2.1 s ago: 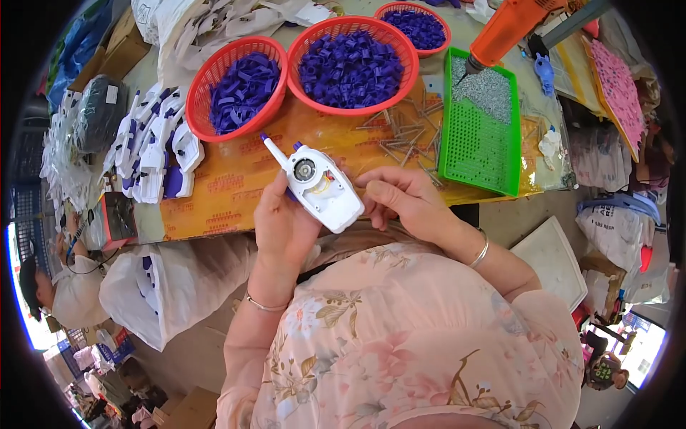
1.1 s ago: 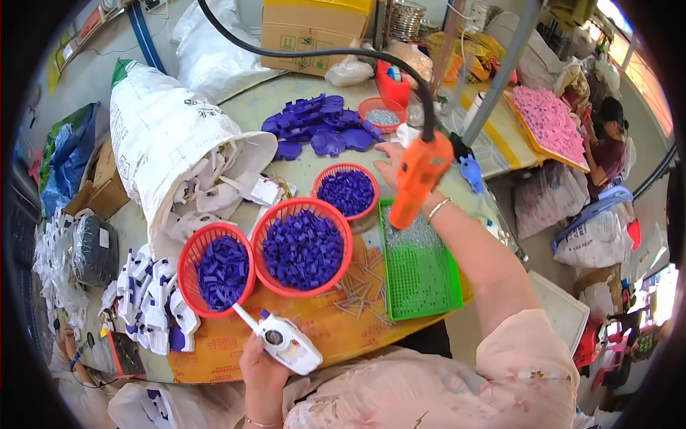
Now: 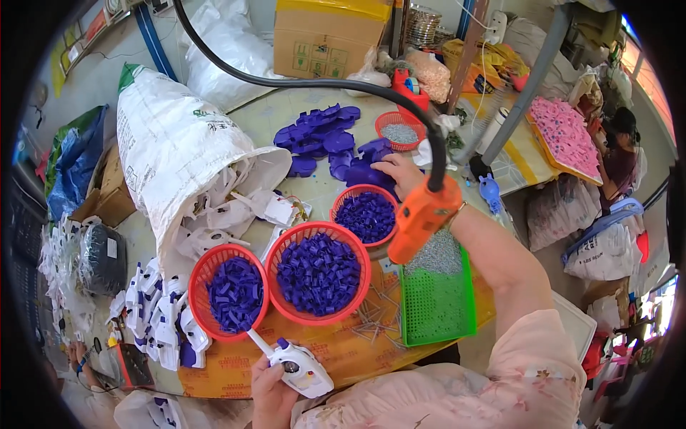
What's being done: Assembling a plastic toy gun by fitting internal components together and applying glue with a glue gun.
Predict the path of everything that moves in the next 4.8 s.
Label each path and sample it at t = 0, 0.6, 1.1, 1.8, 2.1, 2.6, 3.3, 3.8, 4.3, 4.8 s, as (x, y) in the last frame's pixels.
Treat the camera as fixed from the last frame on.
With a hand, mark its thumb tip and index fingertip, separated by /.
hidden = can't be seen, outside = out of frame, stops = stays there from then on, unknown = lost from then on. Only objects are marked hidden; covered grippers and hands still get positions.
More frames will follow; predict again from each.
white toy walkie-talkie with purple antenna tip: (300, 370) (322, 374) (359, 381) (331, 361) (331, 363) (329, 362) (316, 365) (314, 363) (313, 372) (321, 376)
purple plastic face cover: (377, 163) (450, 219) (362, 382) (337, 361) (341, 363) (339, 363) (326, 366) (315, 370) (314, 380) (320, 383)
left hand: (278, 368)/(292, 343) (302, 369)/(315, 346) (328, 366)/(355, 348) (312, 360)/(319, 332) (308, 358)/(312, 333) (310, 362)/(311, 334) (337, 369)/(299, 340) (311, 381)/(296, 335) (317, 390)/(304, 353) (321, 396)/(310, 358)
right hand: (388, 188)/(373, 166) (467, 215)/(465, 188) (376, 365)/(355, 354) (338, 378)/(332, 340) (345, 378)/(337, 343) (345, 379)/(333, 350) (340, 381)/(321, 359) (337, 377)/(334, 348) (337, 383)/(338, 367) (337, 392)/(333, 367)

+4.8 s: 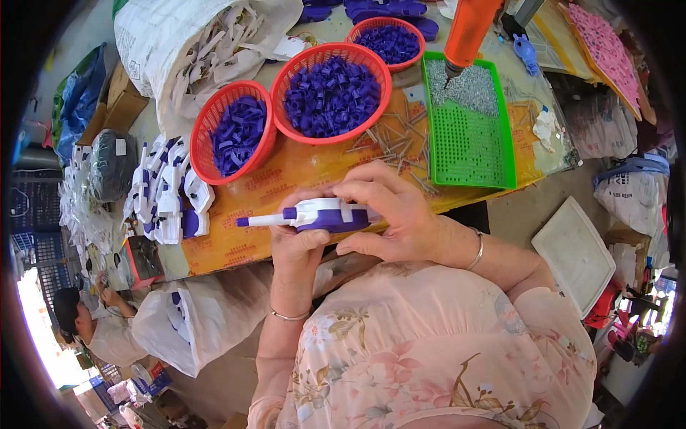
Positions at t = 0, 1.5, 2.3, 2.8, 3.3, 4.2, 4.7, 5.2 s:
white toy walkie-talkie with purple antenna tip: (327, 212) (350, 185) (354, 191) (278, 191) (141, 195) hidden hidden hidden
purple plastic face cover: (325, 223) (357, 191) (357, 180) (284, 182) hidden hidden hidden hidden
white toy back shell with circuit board: hidden hidden hidden hidden hidden (293, 60) (277, 4) (252, 49)
white toy front shell with speaker: hidden hidden hidden hidden hidden hidden (295, 35) (329, 117)
left hand: (324, 241)/(315, 193) (346, 221)/(333, 191) (309, 215)/(335, 197) (278, 228)/(266, 208) (153, 213)/(147, 201) (283, 69)/(299, 46) (257, 23)/outside (238, 74)/outside
right hand: (346, 238)/(341, 195) (369, 193)/(363, 156) (379, 161)/(374, 166) (380, 198)/(369, 173) (377, 198)/(373, 189) (360, 230)/(358, 213) (359, 225)/(357, 209) (381, 192)/(378, 181)

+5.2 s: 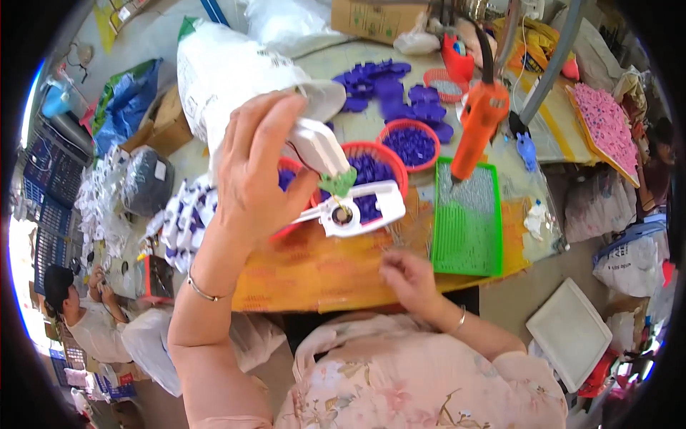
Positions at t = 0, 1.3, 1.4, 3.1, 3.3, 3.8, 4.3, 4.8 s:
white toy back shell with circuit board: (316, 148) (313, 253) (308, 251) (327, 288) (323, 285) (319, 286) (307, 277) (313, 266)
white toy front shell with speaker: (360, 209) (343, 295) (343, 294) (361, 245) (361, 245) (347, 283) (341, 249) (356, 268)
left hand: (300, 160)/(304, 101) (317, 264)/(311, 242) (312, 262)/(305, 240) (321, 269)/(333, 264) (318, 273)/(330, 264) (316, 280)/(324, 269) (302, 273)/(303, 259) (312, 269)/(305, 246)
right hand: (386, 269)/(385, 259) (356, 270)/(351, 254) (359, 267)/(354, 250) (335, 269)/(321, 258) (352, 249)/(345, 237) (350, 263)/(334, 252) (367, 252)/(364, 245) (376, 262)/(379, 240)

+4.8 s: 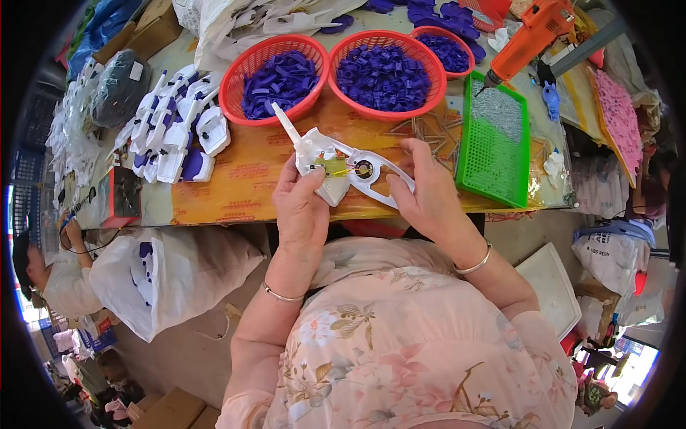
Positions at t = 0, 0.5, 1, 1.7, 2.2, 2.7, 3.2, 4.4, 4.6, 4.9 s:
white toy back shell with circuit board: (320, 167) (335, 167) (351, 180) (355, 193) (353, 197) (357, 199) (355, 202) (354, 198) (359, 197) (352, 189)
white toy front shell with speaker: (375, 175) (369, 162) (389, 199) (389, 199) (389, 199) (389, 199) (389, 199) (389, 199) (389, 199) (387, 185)
left hand: (320, 170)/(312, 143) (325, 166)/(323, 142) (334, 172)/(349, 154) (339, 180)/(353, 165) (334, 186)/(351, 166) (345, 191)/(355, 168) (344, 193)/(352, 172) (340, 191)/(356, 166) (345, 190)/(362, 168) (341, 182)/(356, 159)
right hand: (400, 171)/(406, 145) (360, 174)/(359, 164) (376, 165)/(375, 152) (375, 176)/(378, 168) (374, 177)/(379, 172) (377, 182)/(385, 180) (379, 190)/(386, 185) (375, 174)/(370, 168) (376, 170)/(371, 166) (385, 178)/(381, 162)

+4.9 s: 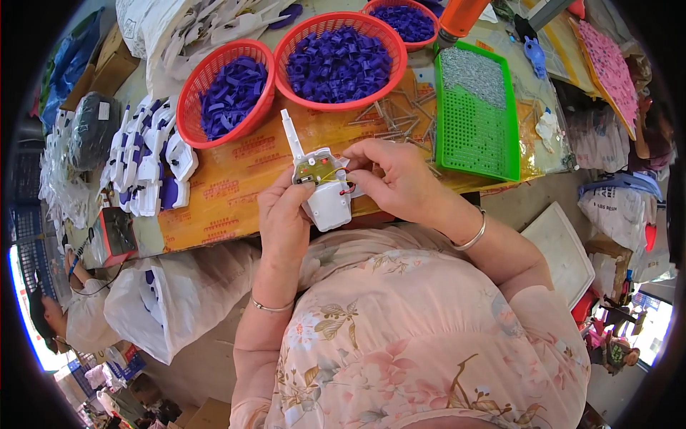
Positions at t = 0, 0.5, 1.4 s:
white toy back shell with circuit board: (323, 190) (324, 184) (318, 157)
white toy front shell with speaker: (355, 182) (358, 184) (373, 165)
left hand: (310, 185)/(323, 158) (311, 182)/(324, 154) (302, 159)/(301, 128)
right hand: (355, 172)/(348, 156) (368, 177)/(356, 163) (381, 191)/(375, 172)

